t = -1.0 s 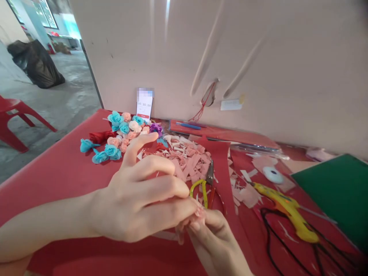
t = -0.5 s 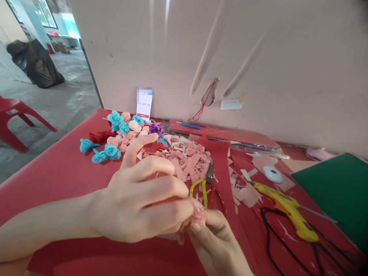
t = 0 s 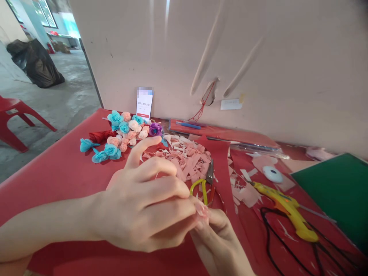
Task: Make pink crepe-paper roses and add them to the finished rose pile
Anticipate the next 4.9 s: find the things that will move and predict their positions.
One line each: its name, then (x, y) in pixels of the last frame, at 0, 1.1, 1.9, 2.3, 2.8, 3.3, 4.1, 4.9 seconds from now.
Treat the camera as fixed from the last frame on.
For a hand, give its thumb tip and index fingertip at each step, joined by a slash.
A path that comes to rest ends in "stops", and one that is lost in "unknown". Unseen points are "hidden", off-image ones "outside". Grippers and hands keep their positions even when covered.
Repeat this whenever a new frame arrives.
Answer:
pink crepe-paper rose on wire stem: (201, 214) (200, 218) (199, 223) (198, 223) (200, 216) (195, 211) (202, 196) (204, 202)
left hand: (192, 206)/(192, 209) (185, 200)/(188, 210) (188, 203)/(188, 210) (188, 206)/(189, 211) (192, 216)/(192, 213) (189, 214)/(188, 211) (196, 199)/(194, 206) (203, 206)/(200, 215)
right hand: (194, 218)/(190, 218) (189, 217)/(174, 228) (188, 220)/(179, 247) (186, 217)/(174, 233) (191, 213)/(180, 214) (189, 212)/(183, 219) (191, 203)/(189, 201) (195, 203)/(190, 202)

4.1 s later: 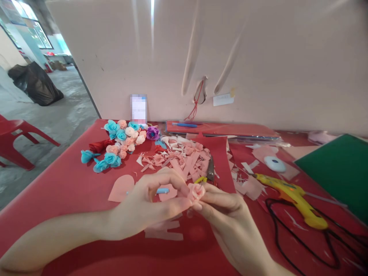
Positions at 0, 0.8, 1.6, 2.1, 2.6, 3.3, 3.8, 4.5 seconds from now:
pink crepe-paper rose on wire stem: (196, 193) (197, 199) (196, 202) (196, 204) (203, 216) (206, 228) (205, 224) (200, 199)
left hand: (190, 197)/(188, 204) (195, 203)/(193, 212) (197, 213)/(192, 218) (195, 207)/(190, 214) (193, 207)/(197, 227) (197, 220)/(185, 231) (196, 216)/(191, 222) (188, 193)/(194, 196)
right hand: (187, 202)/(184, 200) (191, 201)/(184, 201) (197, 200)/(188, 210) (200, 198)/(192, 212) (196, 202)/(189, 205) (199, 209)/(192, 205) (201, 205)/(190, 207) (193, 192)/(188, 204)

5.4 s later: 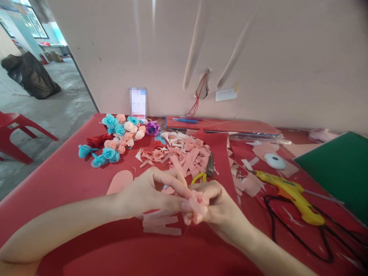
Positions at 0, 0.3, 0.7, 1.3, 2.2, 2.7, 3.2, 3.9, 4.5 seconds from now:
pink crepe-paper rose on wire stem: (198, 205) (198, 205) (191, 192) (198, 201) (190, 188) (184, 173) (168, 185) (163, 191) (163, 191)
left hand: (191, 207)/(201, 202) (195, 209)/(199, 208) (187, 194)/(186, 198) (191, 208)/(199, 201) (186, 187)/(190, 191) (143, 170)/(145, 175) (139, 181)/(138, 185) (141, 180)/(135, 183) (135, 172)/(134, 177)
right hand: (196, 221)/(201, 218) (185, 214)/(193, 221) (192, 191)/(183, 198) (189, 213)/(190, 220) (194, 186)/(186, 193) (191, 177)/(184, 187) (169, 191)/(170, 199) (165, 196)/(166, 201) (165, 196)/(166, 202)

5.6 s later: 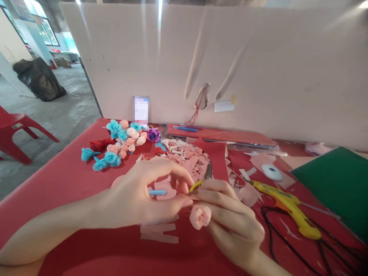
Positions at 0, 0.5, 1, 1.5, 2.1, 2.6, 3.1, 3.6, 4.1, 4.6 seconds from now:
pink crepe-paper rose on wire stem: (200, 216) (204, 208) (202, 206) (200, 205) (198, 203) (194, 191) (202, 182) (195, 190) (191, 189) (186, 186)
pink crepe-paper petal: (184, 196) (197, 189) (198, 191) (197, 191) (195, 191) (191, 183) (192, 182) (189, 194) (187, 194) (181, 186)
left hand: (184, 197)/(190, 189) (194, 200)/(206, 201) (197, 203)/(206, 202) (196, 200)/(209, 201) (194, 200)/(207, 197) (191, 194)/(195, 202) (182, 179)/(191, 175) (194, 197)/(186, 194) (191, 195)/(173, 188) (182, 193)/(167, 180)
right hand: (197, 202)/(188, 212) (199, 194)/(195, 207) (196, 194)/(188, 204) (200, 193)/(189, 203) (194, 194)/(188, 198) (194, 193)/(189, 195) (194, 191)/(191, 191) (191, 201)/(191, 200) (188, 199)/(187, 194) (186, 195)/(184, 201)

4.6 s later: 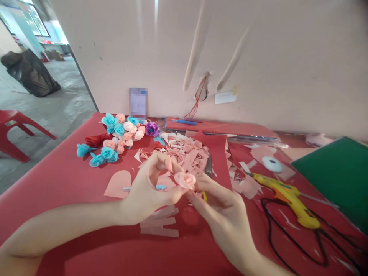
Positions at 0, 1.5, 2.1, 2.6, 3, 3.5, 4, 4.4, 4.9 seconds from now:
pink crepe-paper rose on wire stem: (186, 181) (191, 185) (198, 184) (190, 194) (183, 199) (176, 202) (174, 203) (171, 195) (173, 194)
left hand: (182, 188)/(166, 175) (180, 189)/(176, 197) (179, 192)/(184, 166) (191, 205)/(192, 178) (185, 206)/(195, 183) (171, 215)/(200, 197) (167, 217)/(201, 216) (174, 204)/(191, 194) (171, 204)/(196, 198)
right hand: (186, 190)/(184, 196) (194, 194)/(192, 207) (196, 196)/(196, 206) (193, 204)/(193, 215) (199, 205)/(190, 215) (194, 209)/(182, 214) (196, 211)/(183, 219) (190, 200)/(181, 204) (191, 201)/(183, 212)

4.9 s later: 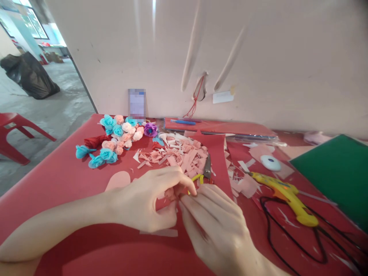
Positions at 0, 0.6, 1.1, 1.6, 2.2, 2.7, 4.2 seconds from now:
pink crepe-paper rose on wire stem: (171, 194) (179, 184) (186, 190) (189, 187) (185, 191) stops
left hand: (168, 204)/(193, 198) (175, 192)/(195, 171) (184, 195)/(198, 175) (169, 186)/(181, 188) (174, 186)/(174, 206) (180, 194)/(187, 209) (171, 193)/(176, 203)
right hand: (188, 201)/(181, 212) (191, 192)/(180, 202) (195, 191)/(181, 205) (195, 192)/(185, 204) (193, 197)/(183, 211) (195, 200)/(180, 208) (194, 200)/(177, 202)

